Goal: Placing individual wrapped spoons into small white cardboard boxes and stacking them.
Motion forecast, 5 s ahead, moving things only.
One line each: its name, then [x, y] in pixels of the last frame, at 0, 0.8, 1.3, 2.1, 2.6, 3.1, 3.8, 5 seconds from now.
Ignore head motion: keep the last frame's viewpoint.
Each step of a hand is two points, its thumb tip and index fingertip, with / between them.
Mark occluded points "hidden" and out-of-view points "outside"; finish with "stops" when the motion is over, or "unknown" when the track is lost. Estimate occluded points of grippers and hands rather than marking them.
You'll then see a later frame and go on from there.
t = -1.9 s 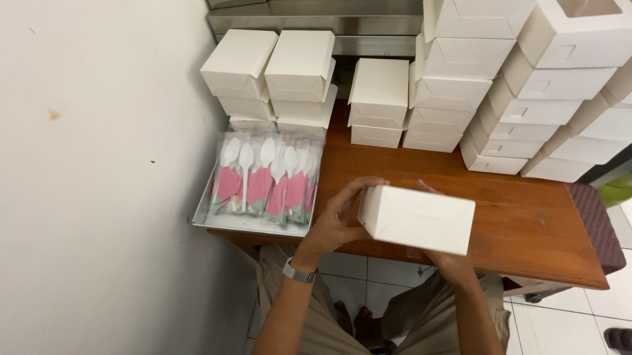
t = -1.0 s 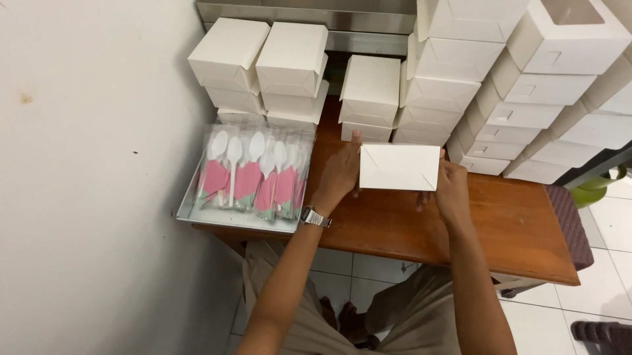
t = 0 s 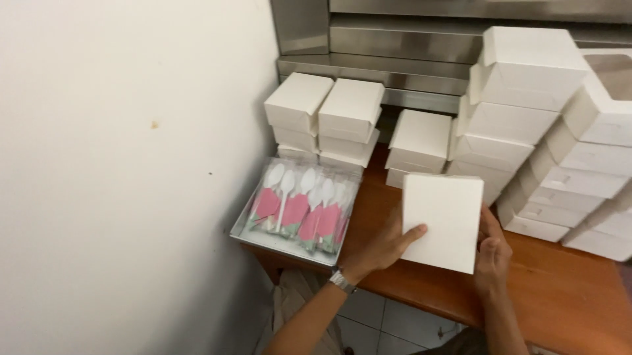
small white cardboard box: [441, 222] [429, 111] [429, 121] stops
small white cardboard box: [352, 108] [352, 108] [352, 108] [352, 108] [348, 105] [355, 134] [439, 239] [422, 279]
left hand: [420, 218]/[424, 192] [416, 97]/[401, 88] [414, 101]/[405, 96] [409, 122]/[408, 104] [367, 132]/[356, 110] [342, 142]/[334, 121] [414, 245]/[392, 201] [393, 296]/[386, 215]
right hand: [491, 241]/[482, 203] [435, 233]/[426, 246] [430, 235]/[427, 251] [428, 234]/[426, 251] [425, 236]/[422, 243] [426, 237]/[423, 235] [469, 264]/[475, 233] [493, 259]/[475, 216]

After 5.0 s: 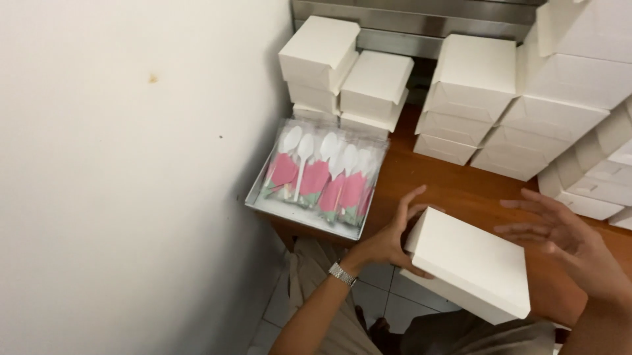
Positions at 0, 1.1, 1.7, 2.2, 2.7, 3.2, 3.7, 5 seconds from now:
small white cardboard box: [468, 264] [466, 244] [472, 246] [465, 220] [461, 223] [462, 236] [474, 215] [482, 242]
wrapped spoon with pink napkin: hidden hidden hidden hidden [324, 158] [428, 126] [483, 220] [568, 249]
left hand: [427, 277]/[422, 187] [423, 283]/[441, 207] [430, 283]/[431, 195] [425, 283]/[431, 198] [426, 284]/[433, 199] [428, 281]/[428, 194] [439, 289]/[421, 187] [444, 273]/[431, 195]
right hand: [545, 241]/[523, 190] [510, 173]/[516, 161] [440, 162]/[438, 151] [325, 157]/[355, 157] [343, 149]/[357, 143] [458, 126]/[466, 102] [475, 233]/[472, 220] [559, 272]/[534, 217]

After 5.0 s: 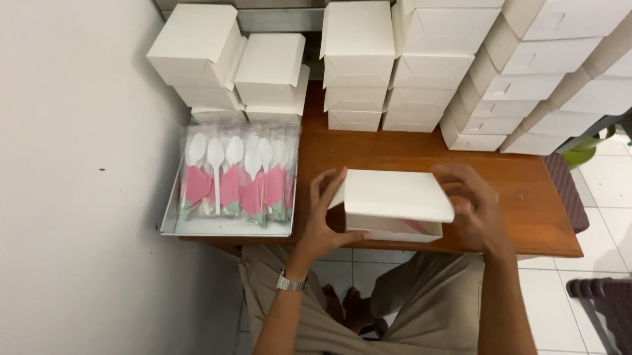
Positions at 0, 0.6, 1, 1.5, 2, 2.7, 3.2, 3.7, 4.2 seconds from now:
small white cardboard box: [394, 204] [388, 189] [387, 182] [386, 180] [384, 180] stops
left hand: [374, 241]/[346, 170] [367, 211]/[341, 173] [358, 205]/[339, 174] [358, 205]/[339, 176] [356, 202]/[337, 176] [348, 196]/[339, 177] [346, 197]/[347, 171] [352, 205]/[350, 177] [361, 203]/[354, 180]
right hand: [461, 212]/[438, 165] [427, 195]/[432, 171] [437, 187]/[432, 171] [441, 188]/[433, 171] [439, 192]/[433, 167] [419, 192]/[423, 173] [415, 193]/[413, 176] [399, 204]/[409, 173] [411, 198]/[407, 175]

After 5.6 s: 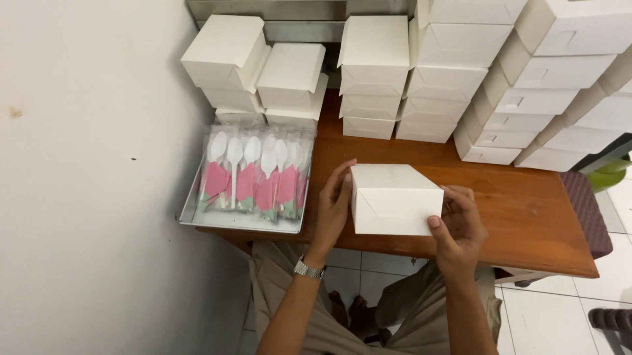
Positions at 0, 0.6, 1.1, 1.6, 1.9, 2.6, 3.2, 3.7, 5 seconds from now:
small white cardboard box: [396, 199] [404, 182] [415, 183] [405, 182] [398, 173] [364, 10] [370, 15] [370, 15] [350, 33]
small white cardboard box: [225, 51] [225, 51] [225, 51] [225, 51] [225, 51] [225, 51] [225, 51] [225, 51] [216, 40]
left hand: [348, 174]/[355, 158] [401, 217]/[375, 171] [370, 209]/[377, 174] [382, 227]/[361, 165] [372, 203]/[329, 156] outside outside/[343, 9] outside/[336, 7] [248, 78]/[203, 44]
right hand: [432, 215]/[445, 190] [469, 183]/[415, 167] [490, 188]/[438, 150] [440, 207]/[464, 179] [416, 208]/[474, 174] [429, 194]/[425, 184] [422, 196]/[414, 191] [421, 196]/[412, 191] [425, 192]/[420, 190]

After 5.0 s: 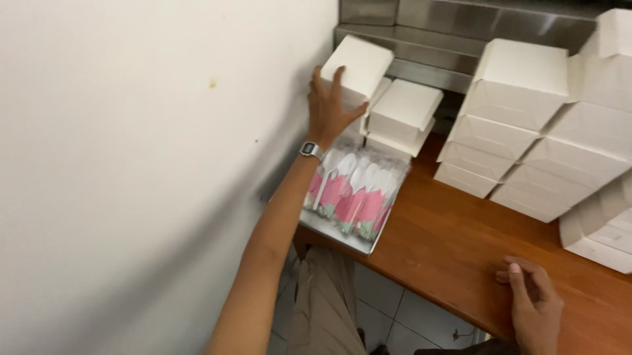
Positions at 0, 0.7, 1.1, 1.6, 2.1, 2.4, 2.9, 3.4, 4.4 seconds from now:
small white cardboard box: [355, 69] [456, 182] [517, 247] [510, 257] [499, 244] [493, 246] [501, 259] [493, 263] [487, 281]
left hand: [366, 105]/[342, 69] [426, 240]/[413, 187] [470, 294]/[495, 242] [471, 299]/[499, 248] [451, 266]/[485, 231] [452, 268]/[476, 231] [479, 283]/[466, 215] [468, 277]/[447, 216] [441, 302]/[432, 214]
right hand: [514, 266]/[506, 263] [536, 266]/[516, 260] [603, 296]/[580, 287] [592, 288]/[563, 277] [566, 278]/[553, 276] [562, 277]/[548, 275] [543, 283]/[538, 252] [513, 301]/[518, 257] [539, 304]/[538, 244]

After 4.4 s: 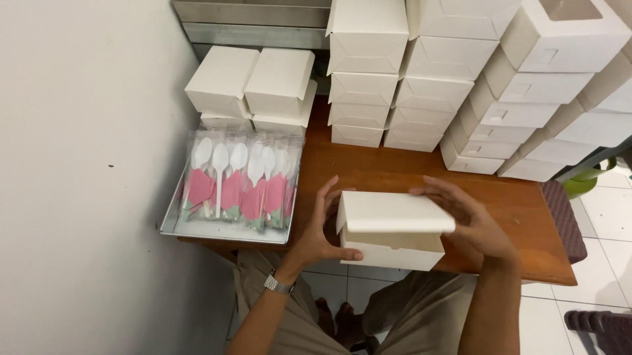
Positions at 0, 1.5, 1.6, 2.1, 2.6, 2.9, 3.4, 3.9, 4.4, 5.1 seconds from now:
small white cardboard box: [393, 228] [388, 198] [387, 197] [378, 197] [374, 209] [382, 203] [385, 198] [389, 203] [387, 202] [392, 217]
wrapped spoon with pink napkin: hidden hidden hidden [258, 176] [320, 133] [374, 201] [392, 232] [389, 227] stops
left hand: [362, 263]/[333, 180] [355, 269]/[343, 186] [352, 269]/[342, 187] [347, 271]/[342, 191] [353, 269]/[341, 184] [359, 272]/[341, 183] [363, 272]/[342, 181] [361, 260]/[335, 196] [363, 258]/[313, 180] [348, 211]/[346, 194]
right hand: [438, 231]/[427, 176] [252, 180]/[281, 178] [250, 179]/[285, 170] [269, 163]/[285, 161] [338, 126]/[343, 99] [381, 194]/[376, 175] [387, 225]/[375, 207] [414, 208]/[403, 193] [444, 204]/[467, 169] [439, 209]/[440, 185]

